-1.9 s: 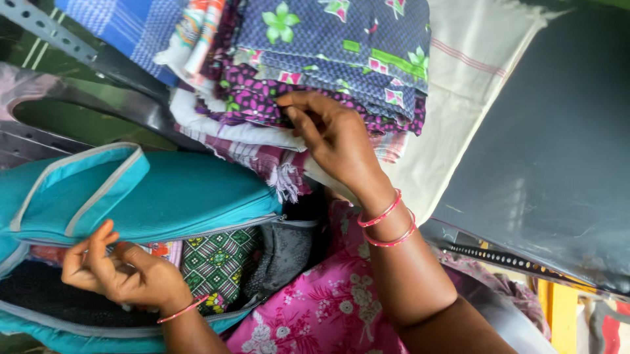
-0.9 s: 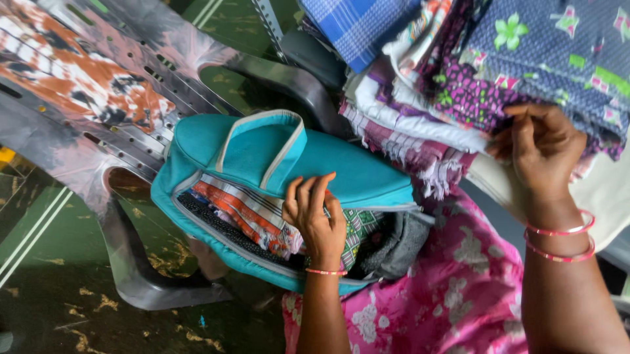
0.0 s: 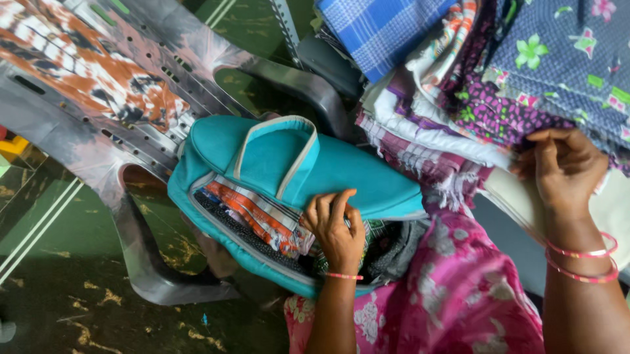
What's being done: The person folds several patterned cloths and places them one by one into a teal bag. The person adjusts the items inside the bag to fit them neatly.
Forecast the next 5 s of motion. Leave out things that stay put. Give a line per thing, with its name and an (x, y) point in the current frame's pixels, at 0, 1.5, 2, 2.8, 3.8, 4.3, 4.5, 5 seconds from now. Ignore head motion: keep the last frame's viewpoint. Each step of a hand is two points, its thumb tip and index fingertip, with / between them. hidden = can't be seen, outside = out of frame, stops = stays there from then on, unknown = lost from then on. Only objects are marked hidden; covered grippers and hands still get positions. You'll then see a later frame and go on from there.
teal zippered bag: (295, 205) (305, 210) (274, 217) (293, 245) (314, 243) stops
left hand: (348, 206)/(352, 192) (349, 208)/(354, 192) (350, 259)/(342, 256) (352, 240)/(352, 231) (358, 226)/(361, 216) (352, 224)/(357, 213) stops
right hand: (545, 136)/(533, 144) (418, 190)/(414, 188) (422, 216)/(420, 214) (433, 214)/(431, 208) outside/(612, 215) outside outside outside

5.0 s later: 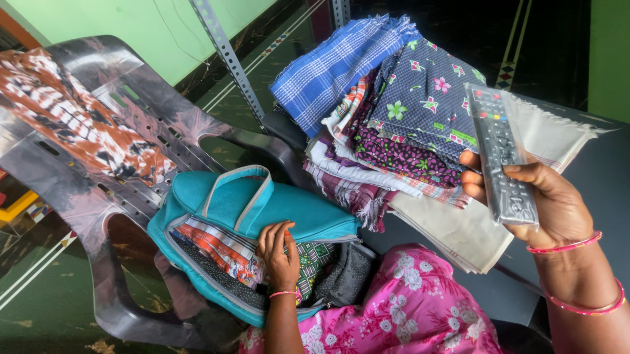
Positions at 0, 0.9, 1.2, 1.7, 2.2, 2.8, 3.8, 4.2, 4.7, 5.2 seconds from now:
navy dotted floral cloth: (428, 95) (428, 95) (428, 95) (428, 95) (428, 95) (428, 95) (438, 105) (439, 104) (444, 84) (468, 173)
plastic-wrapped remote control: (502, 155) (604, 171) (589, 169) (573, 190) stops
left hand: (288, 233)/(291, 223) (287, 234)/(290, 225) (286, 234)/(290, 225) (281, 233)/(273, 221) (281, 196)/(245, 180) (366, 174)/(356, 153) (406, 129)/(394, 102) (451, 155)/(447, 128) (453, 102)/(441, 98) (445, 251)/(438, 226)
right hand: (513, 169)/(480, 138) (615, 168)/(600, 164) (571, 177)/(551, 175) (423, 179)/(445, 135) (425, 182)/(443, 137) (494, 145)/(490, 137) (504, 144)/(485, 140) (515, 144)/(489, 134) (506, 145)/(492, 140) (499, 145)/(467, 149)

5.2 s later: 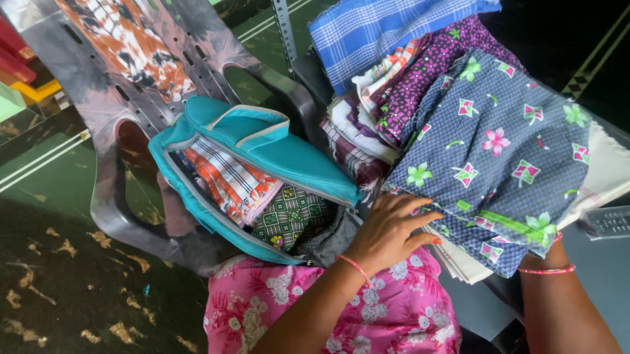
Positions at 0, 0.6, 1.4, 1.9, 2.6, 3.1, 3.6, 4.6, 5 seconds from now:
teal zippered bag: (256, 179) (256, 179) (256, 179) (256, 179) (256, 179) (252, 169) (240, 174) stops
navy dotted floral cloth: (492, 157) (378, 195) (259, 203) (266, 204) (265, 221) (260, 209) (258, 189) (245, 192) (244, 192)
left hand: (439, 241)/(440, 214) (268, 190)/(305, 173) (222, 206)/(229, 198) (225, 209)/(227, 194) (242, 210)/(230, 197) (232, 203)/(211, 199) (229, 175)/(233, 174) (206, 176)/(202, 178) (214, 172)/(202, 172)
right hand: (539, 141)/(500, 137) (439, 160)/(395, 158) (309, 202)/(304, 189) (317, 183)/(313, 176) (296, 208)/(291, 181) (271, 161)/(274, 150) (258, 140)/(256, 130) (232, 144)/(235, 136) (231, 152)/(235, 141)

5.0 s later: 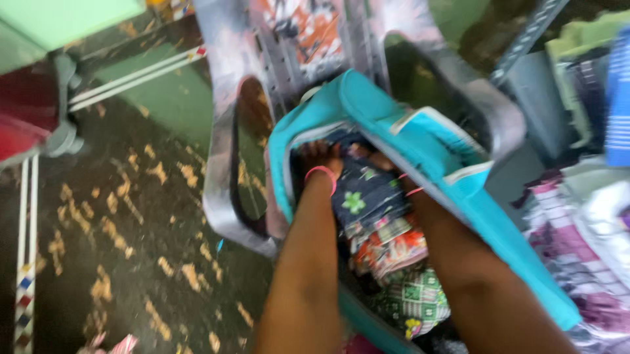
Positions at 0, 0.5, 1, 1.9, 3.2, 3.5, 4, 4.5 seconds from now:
teal zippered bag: (408, 192) (408, 192) (408, 192) (415, 222) (395, 212) stops
navy dotted floral cloth: (364, 187) (336, 162) (361, 192) stops
left hand: (337, 148)/(320, 140) (358, 186)/(338, 173) (400, 228)/(390, 215) (424, 267)/(425, 226) (422, 276)/(422, 219) (423, 272)/(421, 218) (425, 282)/(419, 218) (424, 271)/(419, 215)
right hand: (370, 134)/(379, 120) (372, 196)/(382, 167) (436, 298)/(436, 261) (498, 286)/(514, 247) (433, 322)/(456, 249) (435, 291)/(449, 236) (422, 321)/(446, 238) (415, 309)/(447, 236)

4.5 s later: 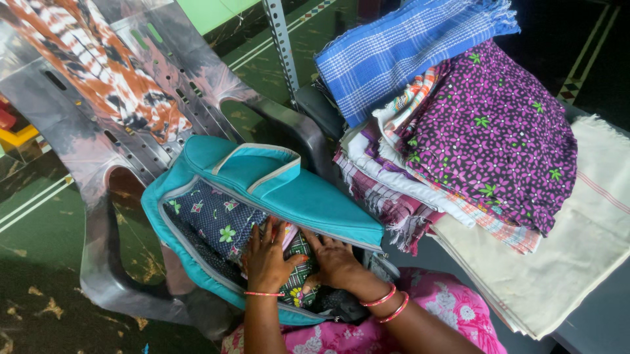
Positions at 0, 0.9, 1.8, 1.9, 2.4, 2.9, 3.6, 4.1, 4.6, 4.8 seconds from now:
purple floral cloth: (489, 136) (489, 136) (489, 136) (489, 136) (489, 136) (489, 136) (489, 136) (489, 136) (499, 132) (504, 133)
left hand: (304, 258)/(283, 219) (305, 252)/(283, 217) (298, 245)/(280, 219) (296, 241)/(278, 216) (305, 270)/(288, 222) (303, 267)/(289, 222) (303, 253)/(285, 218) (292, 224)/(289, 217) stops
right hand: (308, 289)/(307, 224) (300, 278)/(308, 219) (300, 280)/(304, 223) (298, 275)/(301, 222) (316, 239)/(320, 198) (319, 263)/(326, 221) (329, 290)/(311, 248) (424, 185)/(473, 133) (465, 156)/(471, 144) (470, 154)/(478, 145)

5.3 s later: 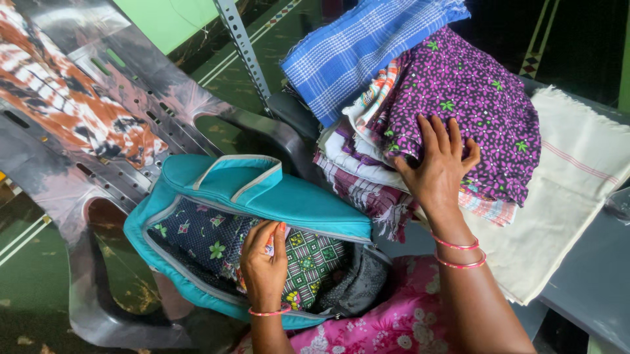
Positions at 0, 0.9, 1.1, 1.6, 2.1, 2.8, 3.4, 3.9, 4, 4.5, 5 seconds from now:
purple floral cloth: (463, 116) (474, 116) (483, 113) (466, 124) (445, 212) (454, 236) outside (468, 275) (462, 267) (454, 261) (459, 268)
left hand: (282, 227)/(278, 221) (279, 228)/(278, 220) (279, 228)/(277, 220) (286, 226)/(297, 218) (346, 235)/(377, 224) (393, 271)/(392, 253) (367, 328)/(424, 292) outside outside (395, 306)/(377, 282) (391, 272)/(391, 253)
right hand: (394, 159)/(423, 116) (450, 112)/(450, 118) (487, 109)/(477, 124) (503, 154)/(493, 164) (389, 337)/(363, 272) (456, 251)/(474, 187) (520, 304)/(507, 266) (527, 341)/(487, 306) (513, 342)/(477, 310) (500, 351)/(477, 310) (476, 311)/(477, 292)

